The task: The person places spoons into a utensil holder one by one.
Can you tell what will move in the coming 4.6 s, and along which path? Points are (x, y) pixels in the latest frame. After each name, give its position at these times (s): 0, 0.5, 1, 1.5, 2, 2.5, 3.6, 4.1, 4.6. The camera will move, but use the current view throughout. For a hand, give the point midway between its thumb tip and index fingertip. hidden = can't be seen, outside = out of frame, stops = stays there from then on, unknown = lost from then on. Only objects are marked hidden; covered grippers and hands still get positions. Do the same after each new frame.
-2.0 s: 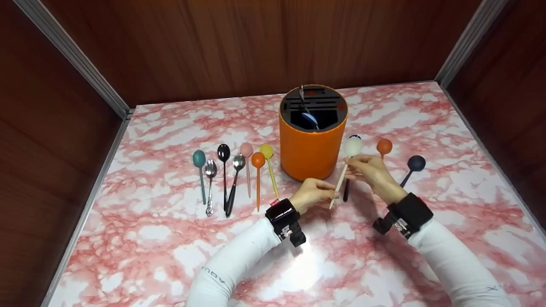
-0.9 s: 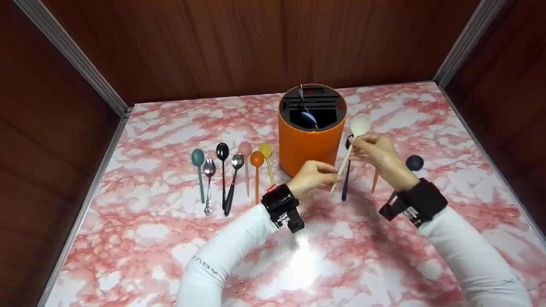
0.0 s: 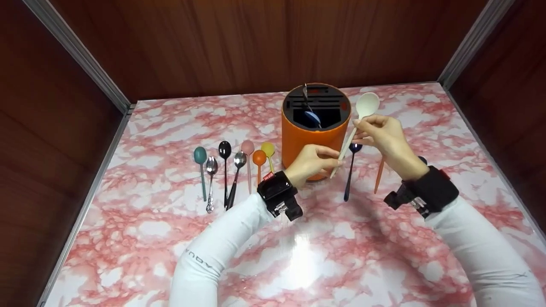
cream plastic spoon: (352, 136) (353, 126) (350, 123) (349, 117) (353, 102) (356, 86) (349, 95) (343, 105) (340, 109)
left hand: (346, 158) (347, 151) (346, 148) (343, 149) (340, 161) (328, 175) (319, 183) (316, 185) (315, 186)
right hand: (358, 121) (359, 112) (357, 108) (354, 102) (361, 86) (365, 72) (357, 78) (352, 88) (347, 93)

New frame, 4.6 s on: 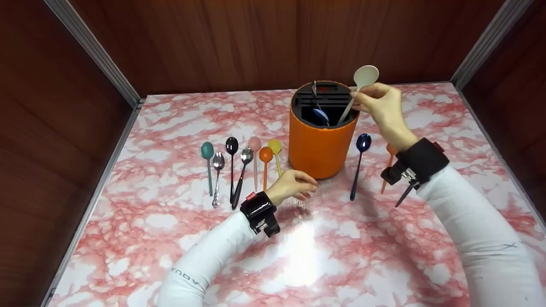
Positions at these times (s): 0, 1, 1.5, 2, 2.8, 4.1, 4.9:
cream plastic spoon: (349, 107) (332, 113) stops
left hand: (321, 184) (321, 186) (322, 186) (319, 185) (311, 184) (310, 189) (313, 191)
right hand: (357, 91) (364, 95) (376, 100) (382, 112) (384, 133) (395, 149) (395, 154)

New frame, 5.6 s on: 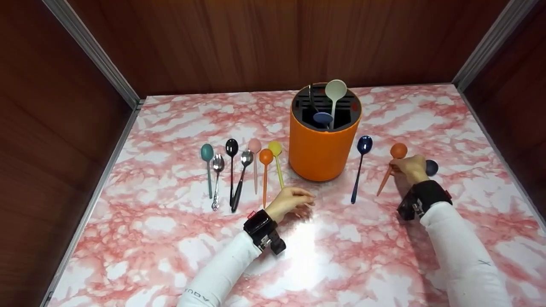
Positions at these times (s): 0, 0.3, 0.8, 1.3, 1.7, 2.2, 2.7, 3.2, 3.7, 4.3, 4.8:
orange plastic spoon: (390, 169) (388, 170) (382, 170) (375, 172) (367, 174) (358, 178) (355, 183) (353, 184) (353, 185) (353, 183) (355, 178)
left hand: (318, 196) (320, 196) (327, 196) (335, 195) (338, 195) (345, 195) (349, 198) (350, 202) (351, 205) (349, 202) (349, 198)
right hand: (394, 159) (393, 158) (387, 159) (380, 163) (372, 165) (365, 168) (361, 172) (358, 174) (359, 174) (357, 171) (359, 167)

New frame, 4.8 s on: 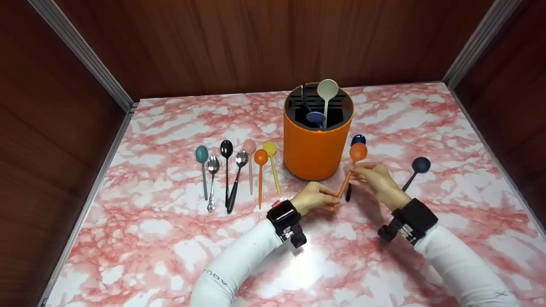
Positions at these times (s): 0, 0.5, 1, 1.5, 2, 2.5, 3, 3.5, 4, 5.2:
orange plastic spoon: (348, 177) (348, 173) (350, 166) (352, 157) (354, 144) (352, 136) (352, 124) (356, 108) (360, 98) (358, 88)
left hand: (344, 196) (344, 192) (346, 186) (347, 178) (349, 166) (348, 158) (347, 149) (341, 143) (336, 147) (318, 164)
right hand: (353, 165) (355, 160) (357, 152) (357, 142) (361, 128) (359, 119) (359, 109) (363, 97) (368, 85) (369, 75)

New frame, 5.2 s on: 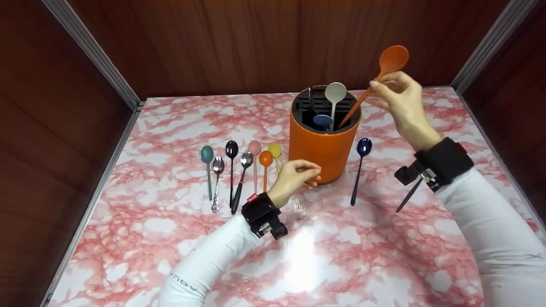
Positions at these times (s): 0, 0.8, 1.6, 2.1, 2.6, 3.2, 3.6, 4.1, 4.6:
orange plastic spoon: (367, 92) (355, 106) (349, 112) stops
left hand: (324, 167) (324, 176) (319, 179) (312, 179) (303, 178) (291, 174) (285, 168) (277, 161) (270, 160)
right hand: (378, 79) (365, 92) (358, 98) (370, 99) (375, 115) (367, 137) (359, 155) (357, 163) (355, 167)

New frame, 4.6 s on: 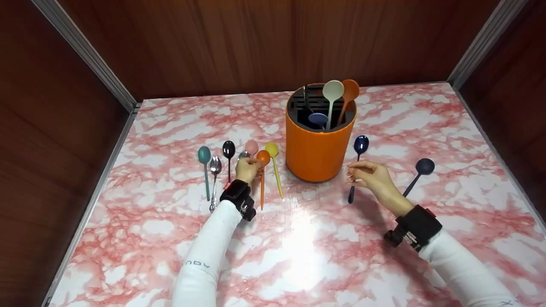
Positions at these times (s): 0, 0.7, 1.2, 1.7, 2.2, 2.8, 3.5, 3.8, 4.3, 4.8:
orange plastic spoon: (263, 179) (263, 179) (264, 179) (266, 180) (269, 180) (273, 180) (283, 182) (288, 181) (291, 180) (294, 181)
right hand: (351, 164) (352, 167) (354, 167) (354, 168) (350, 170) (334, 175) (319, 183) (313, 190) (308, 195) (308, 198)

